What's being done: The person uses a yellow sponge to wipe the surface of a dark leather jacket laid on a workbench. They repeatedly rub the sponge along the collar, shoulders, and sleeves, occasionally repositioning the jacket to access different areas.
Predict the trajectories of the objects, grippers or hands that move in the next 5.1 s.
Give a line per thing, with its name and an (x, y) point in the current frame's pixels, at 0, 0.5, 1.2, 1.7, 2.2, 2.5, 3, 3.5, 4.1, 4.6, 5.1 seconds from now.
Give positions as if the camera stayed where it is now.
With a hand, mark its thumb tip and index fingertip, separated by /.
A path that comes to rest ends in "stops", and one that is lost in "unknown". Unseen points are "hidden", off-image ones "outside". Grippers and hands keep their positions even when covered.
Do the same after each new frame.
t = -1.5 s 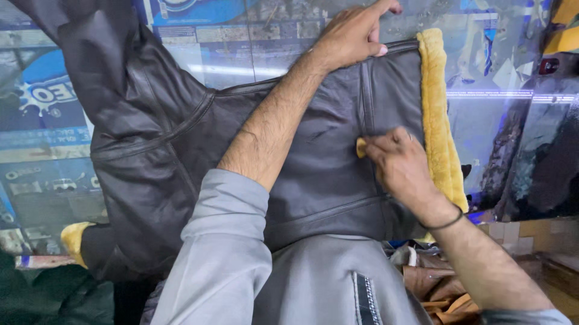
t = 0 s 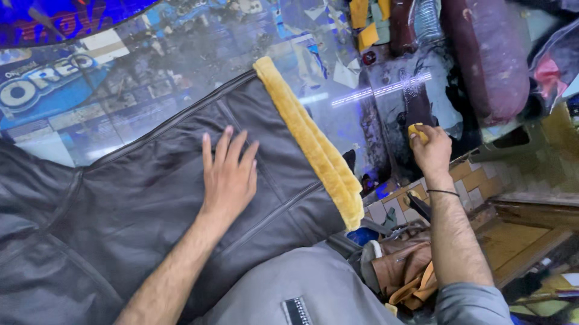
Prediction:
yellow sponge with dark stained face: (417, 133) (426, 119) (290, 178) (283, 197) (272, 167) (280, 183) (272, 173) (276, 179) (252, 133) (251, 106) (268, 146)
left hand: (254, 164)/(254, 142) (265, 201)/(257, 176) (272, 213)/(246, 176) (269, 213)/(242, 175) (268, 211)/(240, 172) (267, 212)/(239, 171) stops
right hand: (419, 130)/(424, 120) (424, 122)/(429, 116) (306, 185)/(293, 179) (294, 190)/(275, 190) (292, 182)/(274, 178) (298, 187)/(277, 184) (285, 177)/(269, 175) (290, 177)/(269, 175) (277, 141)/(260, 137) (281, 118)/(256, 115) (290, 127)/(268, 135)

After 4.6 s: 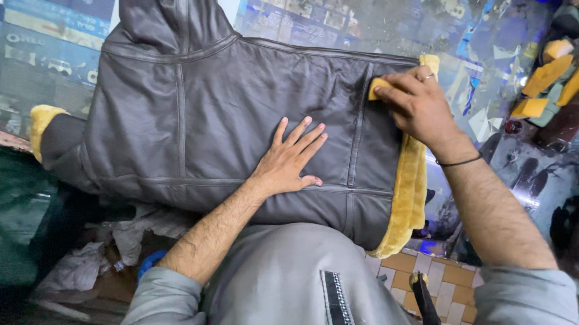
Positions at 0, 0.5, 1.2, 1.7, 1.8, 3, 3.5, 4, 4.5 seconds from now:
dark leather jacket with yellow fur trim: (246, 124) (246, 124) (246, 124) (246, 124) (246, 124) (274, 119) (260, 112) (223, 100) (216, 101)
yellow sponge with dark stained face: (378, 88) (366, 131) (412, 38) (513, 223) (509, 238) (514, 218) (388, 198) (376, 203) (327, 190)
left hand: (320, 186)/(325, 136) (318, 186)/(324, 135) (316, 184)/(321, 136) (312, 172)/(315, 132) (312, 172)/(315, 134) (315, 220)/(324, 207) (181, 135)/(184, 107) (140, 92)/(130, 65) (131, 80)/(117, 55)
right hand: (395, 116)/(377, 99) (398, 129)/(374, 122) (422, 55)/(410, 46) (524, 222)/(538, 218) (508, 234)/(519, 229) (517, 223)/(511, 210) (393, 206)/(386, 189) (382, 217)/(373, 202) (335, 202)/(340, 185)

